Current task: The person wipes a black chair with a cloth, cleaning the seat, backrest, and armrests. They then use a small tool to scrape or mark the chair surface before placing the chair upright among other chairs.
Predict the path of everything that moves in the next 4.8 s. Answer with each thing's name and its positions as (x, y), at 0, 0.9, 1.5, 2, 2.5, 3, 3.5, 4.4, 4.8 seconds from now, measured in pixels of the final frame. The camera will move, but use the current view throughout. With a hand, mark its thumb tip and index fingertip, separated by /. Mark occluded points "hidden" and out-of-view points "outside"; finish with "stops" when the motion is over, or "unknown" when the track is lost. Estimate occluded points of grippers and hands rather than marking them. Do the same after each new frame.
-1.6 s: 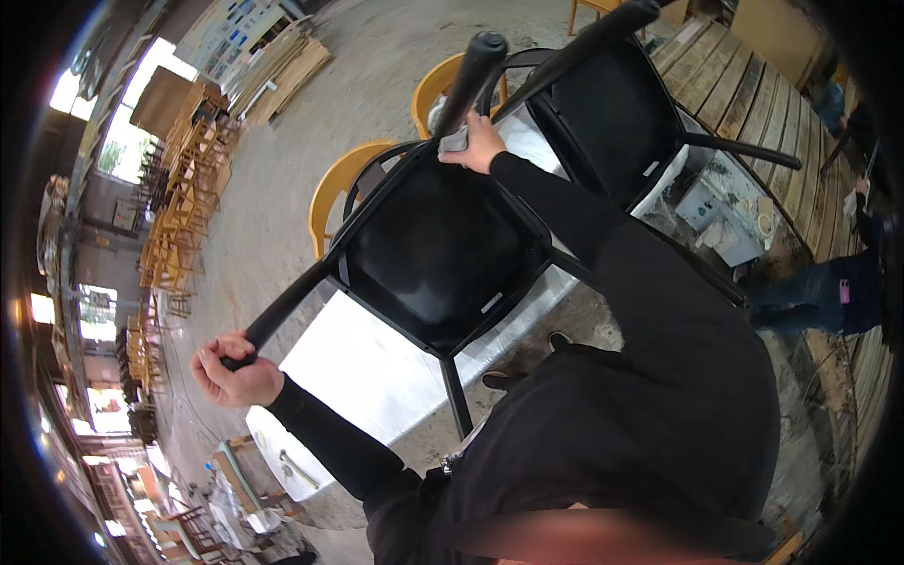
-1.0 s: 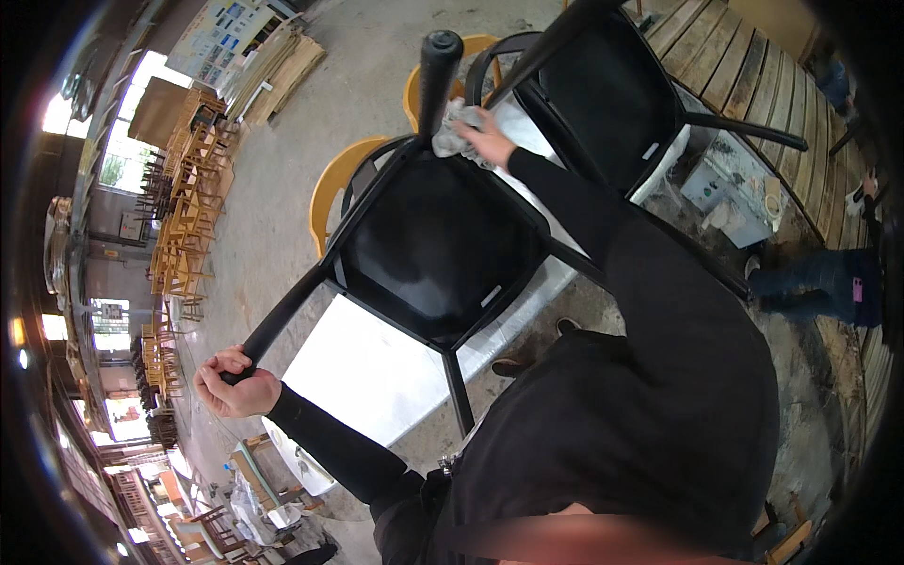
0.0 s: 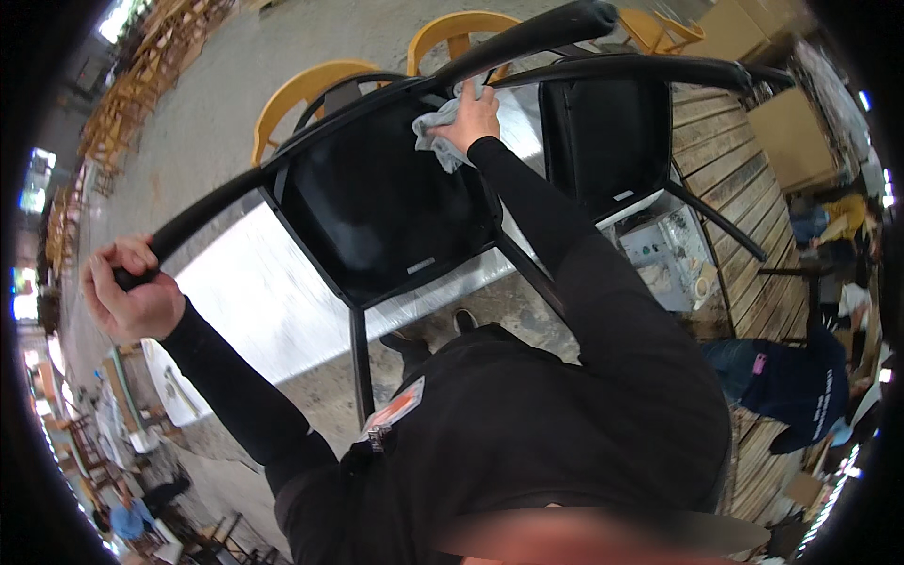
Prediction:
grey cloth: (439, 134) (475, 214) (486, 219) (413, 253) (427, 250) (346, 251) (355, 295) (346, 257) (333, 265)
black wooden chair: (381, 191) (307, 229) (311, 226) (320, 227) (285, 248) (287, 252) (274, 269) (257, 294) (252, 310)
left hand: (94, 262)/(112, 247) (102, 257)/(118, 237) (108, 253)/(117, 239) (104, 249)/(117, 240) (102, 247)/(115, 229) (91, 253)/(110, 238) (89, 243)/(112, 236) (114, 224)/(131, 220) (125, 204)/(133, 210)
right hand: (441, 126)/(472, 77) (479, 198)/(503, 160) (497, 216)/(508, 189) (396, 274)/(397, 250) (440, 250)/(443, 236) (370, 269)/(347, 252) (373, 312)/(357, 315) (369, 261)/(345, 261) (338, 305)/(337, 299)

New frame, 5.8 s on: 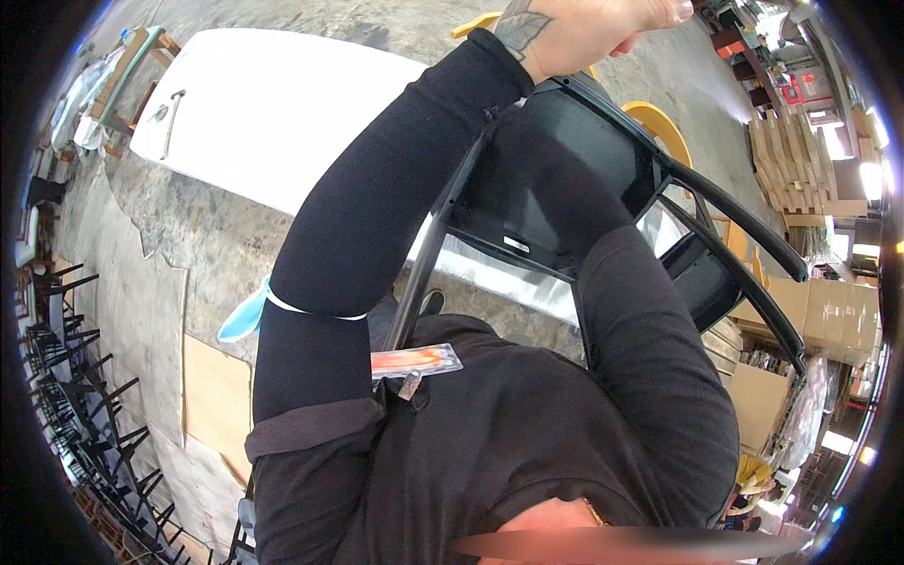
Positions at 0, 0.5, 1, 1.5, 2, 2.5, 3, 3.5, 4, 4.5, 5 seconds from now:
grey cloth: (463, 140) (465, 120) (578, 73) (556, 137) (601, 216) (583, 254) (618, 210) (606, 220) (573, 247) (542, 271) (439, 242)
black wooden chair: (565, 172) (619, 186) (711, 241) (718, 265) (692, 267) (663, 252) (659, 242) (659, 245) (677, 270) (610, 253) (612, 269)
left hand: (686, 2)/(663, 22) outside/(637, 1) outside outside outside outside outside outside outside outside outside
right hand: (470, 90)/(479, 81) (472, 126)/(464, 107) (572, 106)/(591, 80) (559, 151)/(561, 131) (618, 218)/(630, 213) (587, 254)/(584, 251) (611, 217)/(615, 210) (605, 226)/(607, 216) (562, 331)/(551, 328) (564, 288)/(568, 274) (475, 240)/(463, 241)

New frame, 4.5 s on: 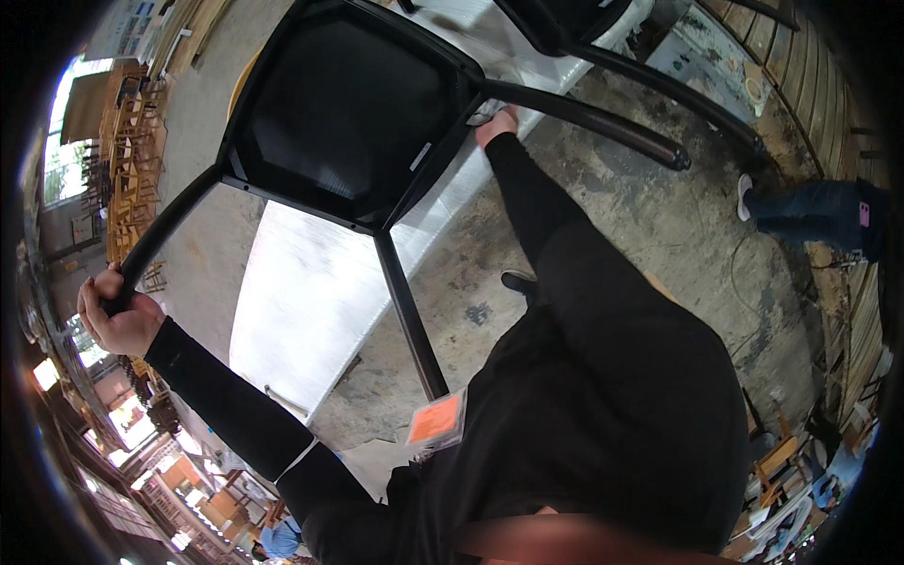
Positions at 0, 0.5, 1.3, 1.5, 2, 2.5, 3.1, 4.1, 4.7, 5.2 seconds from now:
grey cloth: (484, 113) (416, 223) (420, 238) (399, 344) (388, 235) (316, 351) (300, 379) (338, 389) (357, 422) (314, 433)
black wooden chair: (353, 116) (355, 128) (265, 195) (252, 229) (299, 192) stops
left hand: (88, 293)/(90, 283) (85, 277)/(91, 280) (89, 276)/(90, 267) (93, 261)/(101, 257) (354, 336)/(367, 321) (319, 353)/(316, 329) (292, 408)/(289, 390) (355, 398)/(357, 391) (314, 429)/(316, 409) (346, 433)/(343, 438)
right hand: (511, 93)/(498, 82) (421, 188)/(425, 195) (408, 217)/(410, 214) (426, 364)/(408, 354) (387, 280)/(387, 266) (327, 365)/(298, 331) (312, 353)/(303, 342) (243, 357)/(255, 349) (310, 397)/(314, 397) (311, 424)/(311, 423)

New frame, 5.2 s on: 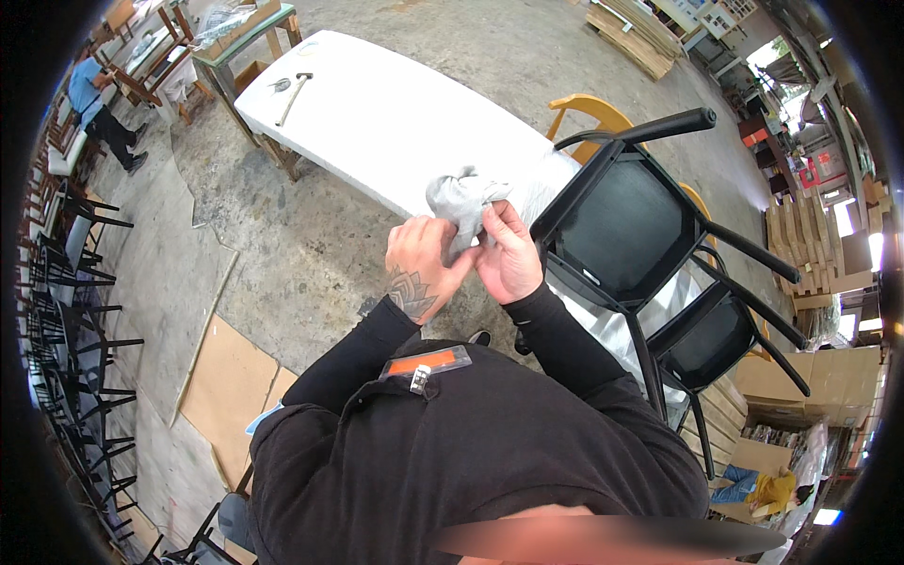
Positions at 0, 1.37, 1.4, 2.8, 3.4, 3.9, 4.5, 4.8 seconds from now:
grey cloth: (462, 202) (398, 258) (399, 257) (376, 169) (416, 293) (412, 277) (420, 259) (412, 254)
left hand: (463, 244)/(450, 237) (390, 214)/(395, 212) (393, 211)/(397, 208) (184, 102)/(217, 86) (318, 309)/(341, 304) (291, 313)/(310, 300) (284, 249)/(270, 235) (285, 249)/(282, 236)
right hand: (494, 210)/(491, 208) (444, 242)/(435, 192) (434, 244)/(422, 197) (575, 107)/(539, 113) (536, 216)/(476, 227) (547, 197)/(536, 193) (560, 199)/(573, 193) (541, 243)/(546, 226)

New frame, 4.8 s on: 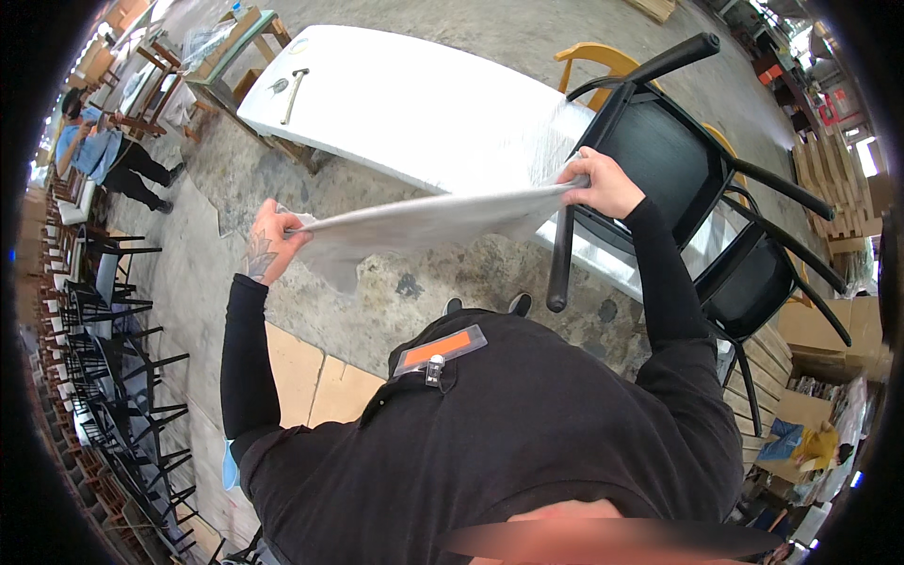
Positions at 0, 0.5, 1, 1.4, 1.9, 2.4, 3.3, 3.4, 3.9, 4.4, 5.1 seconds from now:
grey cloth: (431, 223) (437, 192) (510, 234) (603, 233) (638, 250) (535, 206) (647, 230) (624, 220) (598, 204) (588, 197) (613, 177)
left hand: (305, 239)/(301, 227) (371, 188)/(378, 191) (508, 184)/(509, 178) (659, 191)/(650, 203) (583, 174)/(567, 169) (525, 242)/(504, 232) (558, 289)/(554, 283) (559, 289)/(555, 283) (561, 291)/(557, 285) (559, 294)/(554, 286) (546, 298)/(543, 291)
right hand: (562, 195)/(565, 177) (492, 169)/(493, 169) (531, 181)/(510, 160) (627, 192)/(596, 186) (629, 232)/(632, 207) (536, 196)/(553, 201) (628, 219)/(634, 228) (604, 208)/(613, 218) (593, 215)/(598, 223) (586, 210)/(595, 206) (625, 179)/(631, 169)

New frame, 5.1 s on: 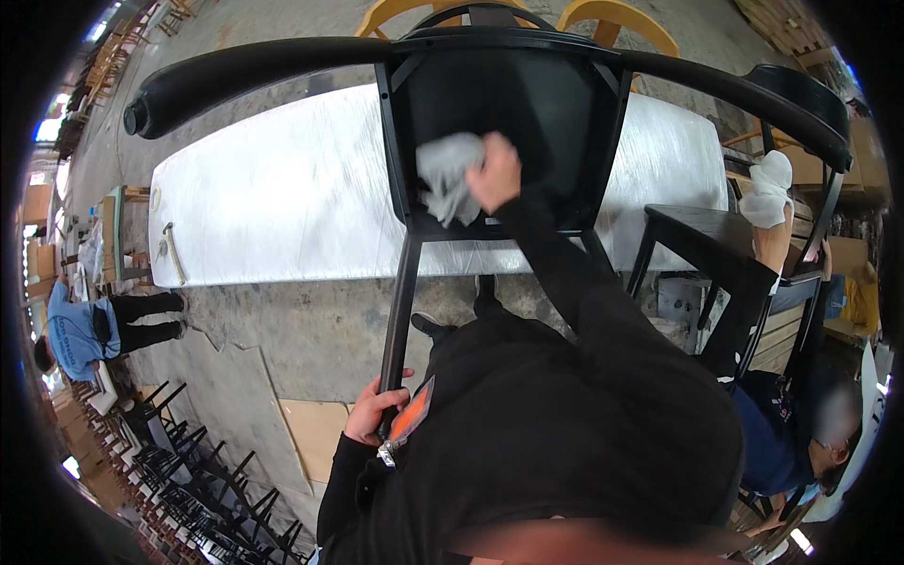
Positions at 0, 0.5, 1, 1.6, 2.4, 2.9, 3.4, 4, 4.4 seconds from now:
grey cloth: (451, 175) (435, 167) (418, 203) (435, 210) (569, 221) (553, 210) (560, 217) (457, 23) (571, 33)
black wooden chair: (506, 138) (505, 139) (495, 136) (497, 138) (506, 139) (505, 139) (500, 143) (506, 129) (524, 85)
left hand: (403, 395)/(410, 373) (406, 390)/(412, 370) (406, 386)/(413, 368) (405, 384)/(413, 367) (395, 388)/(402, 369) (393, 386)/(401, 368) (405, 378)/(412, 364) (238, 111)/(177, 55) (202, 81)/(209, 68)
right hand: (469, 168)/(472, 147) (438, 175)/(443, 161) (419, 233)/(402, 224) (466, 239)/(437, 232) (595, 237)/(582, 221) (584, 224)/(576, 213) (546, 224)/(548, 212) (425, 50)/(436, 41) (529, 54)/(546, 52)

